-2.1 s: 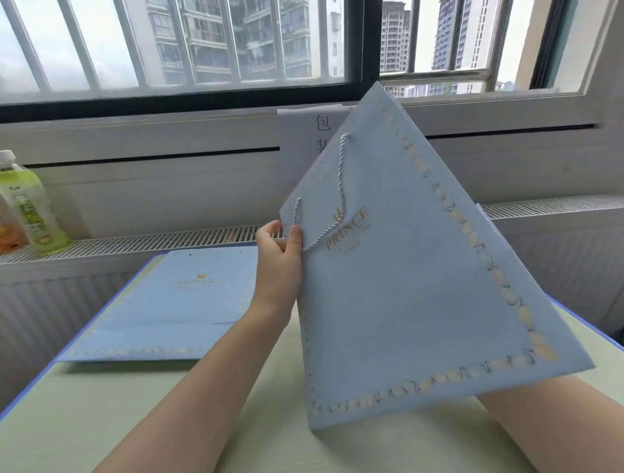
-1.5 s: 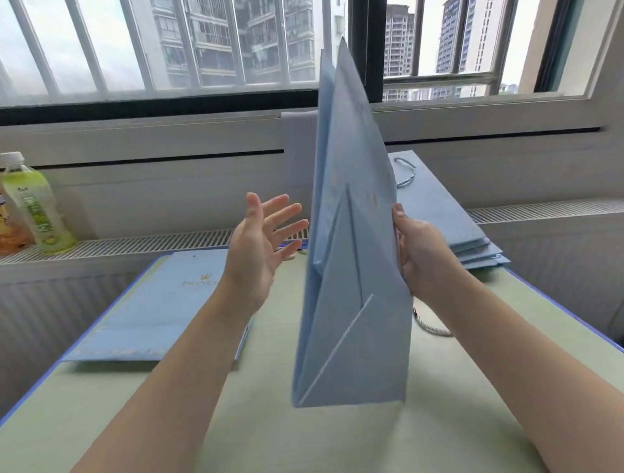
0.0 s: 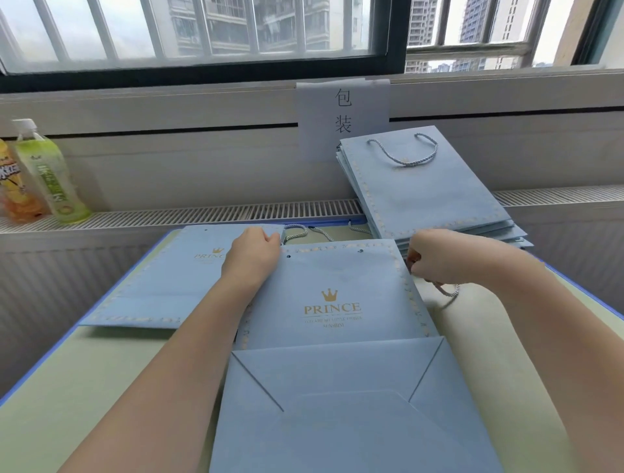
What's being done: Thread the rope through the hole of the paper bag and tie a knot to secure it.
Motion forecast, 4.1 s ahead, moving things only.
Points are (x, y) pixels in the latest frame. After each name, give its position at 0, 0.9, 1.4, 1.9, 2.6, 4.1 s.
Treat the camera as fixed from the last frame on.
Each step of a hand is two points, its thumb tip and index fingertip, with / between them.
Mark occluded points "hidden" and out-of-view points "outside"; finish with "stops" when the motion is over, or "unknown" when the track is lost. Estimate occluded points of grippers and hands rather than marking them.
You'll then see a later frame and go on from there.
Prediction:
light blue paper gift bag: (341, 361) (415, 389) (408, 390) (405, 387) (401, 381) (381, 379)
twisted silver-blue rope: (448, 292) (421, 284) hidden hidden (359, 258) (344, 253)
left hand: (268, 235)/(261, 245) (345, 266)/(347, 270) (344, 271)/(339, 274) (339, 258)/(336, 265) (340, 241)/(340, 254) (325, 212)/(303, 254)
right hand: (417, 262)/(428, 266) (356, 229)/(352, 230) (360, 271)/(353, 275) (343, 276)/(336, 278) (335, 264)/(339, 249) (355, 246)/(365, 251)

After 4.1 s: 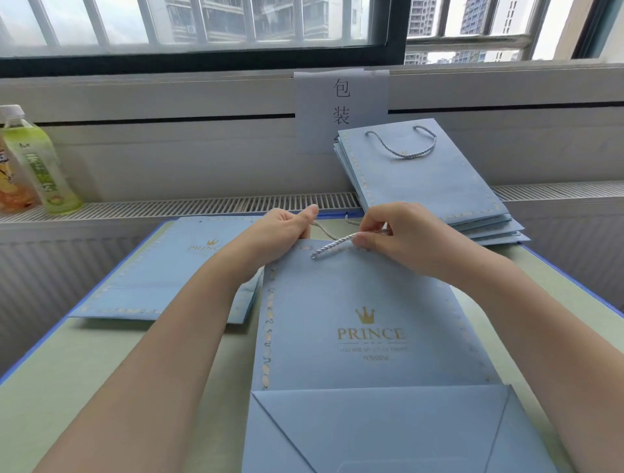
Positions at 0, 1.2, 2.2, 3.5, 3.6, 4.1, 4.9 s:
light blue paper gift bag: (375, 371) (349, 374) (347, 364) (355, 364) (356, 365) (352, 353) (347, 365)
twisted silver-blue rope: (339, 242) (317, 212) (367, 301) (375, 316) (376, 318) (365, 309) (365, 314)
left hand: (321, 202)/(298, 244) (309, 193)/(319, 243) (353, 241)/(337, 255) (357, 238)/(339, 254) (358, 235)/(342, 251) (347, 218)/(331, 232) (355, 237)/(350, 247)
right hand: (351, 237)/(362, 243) (375, 200)/(384, 213) (369, 230)/(367, 237) (366, 240)/(359, 248) (363, 240)/(357, 246) (349, 242)/(346, 237) (346, 250)/(355, 231)

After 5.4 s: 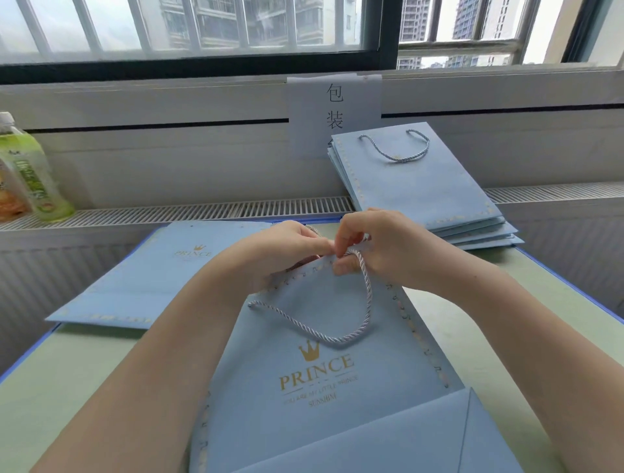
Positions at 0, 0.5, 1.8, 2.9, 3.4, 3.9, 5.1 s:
light blue paper gift bag: (336, 395) (344, 402) (372, 304) (336, 171) (264, 222) (335, 150) (418, 169)
twisted silver-blue rope: (343, 340) (344, 346) (344, 212) (292, 165) hidden hidden hidden
left hand: (341, 252)/(321, 266) (340, 232)/(329, 267) (269, 181)/(276, 189) (273, 204)/(295, 213) unknown
right hand: (328, 270)/(336, 255) (328, 273)/(337, 260) (382, 181)/(372, 165) (320, 248)/(289, 253) (317, 254)/(293, 273) (429, 165)/(414, 187) (437, 202)/(431, 223)

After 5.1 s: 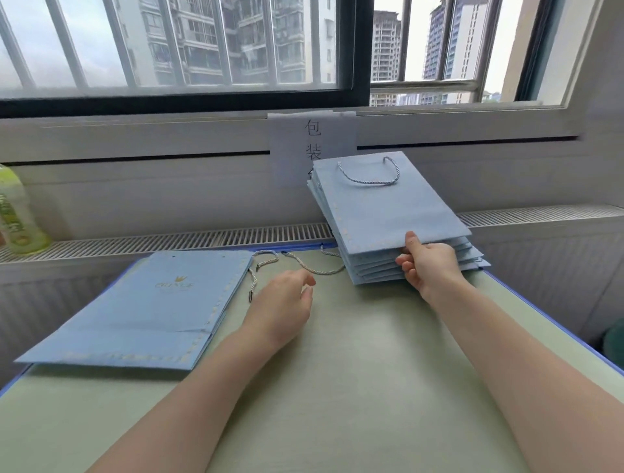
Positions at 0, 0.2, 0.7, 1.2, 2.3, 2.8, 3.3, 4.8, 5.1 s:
light blue paper gift bag: (388, 202) (385, 203) (406, 257) stops
light blue paper gift bag: (151, 307) (151, 307) (151, 307) (151, 307) (158, 295) (212, 309) (286, 339) (335, 407) (337, 407)
twisted silver-blue rope: (255, 273) (255, 273) (261, 263) (298, 292) (317, 326) (321, 335) (370, 273) (296, 274) (401, 314)
left hand: (308, 281)/(313, 276) (306, 283)/(311, 279) (259, 292)/(266, 288) (298, 255)/(305, 247) (218, 236)/(220, 251) (305, 251)/(291, 256) (234, 247)/(221, 230) (255, 275)/(250, 284) (264, 280)/(263, 289)
right hand: (408, 231)/(403, 250) (413, 235)/(398, 251) (356, 239)/(348, 264) (303, 282)/(305, 278) (323, 276)/(293, 272) (309, 256)/(302, 281) (341, 264)/(363, 259) (299, 269)/(301, 274) (309, 275)/(314, 278)

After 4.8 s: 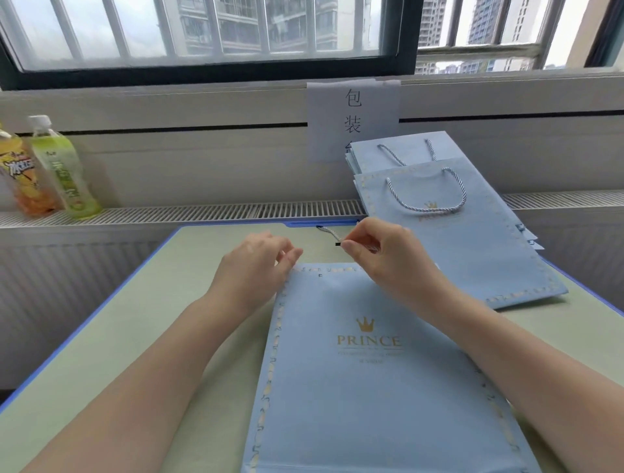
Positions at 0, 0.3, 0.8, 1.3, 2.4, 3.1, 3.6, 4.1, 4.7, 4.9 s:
twisted silver-blue rope: (341, 244) (450, 290) (450, 285) (445, 289) (445, 301) (353, 252) (442, 287) (340, 264) (451, 293) (451, 292)
left hand: (297, 244)/(290, 254) (305, 250)/(304, 259) (319, 252)/(322, 244) (314, 254)/(318, 258) (314, 253)/(333, 247) (314, 245)/(332, 236) (313, 259)/(315, 269) (311, 259)/(322, 263) (317, 260)/(328, 262) (320, 257)/(331, 256)
right hand: (343, 240)/(344, 245) (352, 247)/(356, 251) (353, 243)/(355, 246) (334, 265)/(330, 264) (315, 272)/(310, 273) (323, 255)/(319, 256) (320, 257)/(319, 262) (330, 259)/(337, 265) (319, 272)/(329, 274) (317, 266)/(325, 258)

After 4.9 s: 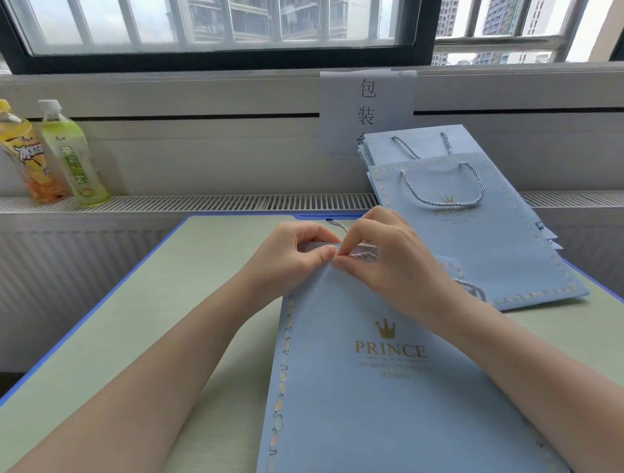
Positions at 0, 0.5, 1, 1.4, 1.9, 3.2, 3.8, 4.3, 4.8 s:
light blue paper gift bag: (398, 375) (398, 380) (395, 379) (391, 386) (388, 383) (358, 367) (332, 362) stops
twisted silver-blue rope: (470, 289) hidden hidden hidden hidden (326, 254) (327, 235) (333, 220) (345, 300)
left hand: (333, 249)/(345, 248) (344, 243)/(350, 242) (343, 242)/(350, 239) (347, 245)/(353, 247) (340, 253)/(342, 252) (297, 266)/(295, 268) (274, 249)/(256, 273) (331, 218)/(334, 239) (325, 222)/(329, 240)
right hand: (330, 258)/(339, 250) (335, 263)/(342, 257) (336, 267)/(345, 258) (331, 277)/(353, 279) (336, 268)/(331, 255) (360, 235)/(365, 241) (392, 191)/(385, 190) (366, 223)/(359, 225) (366, 216)/(367, 218)

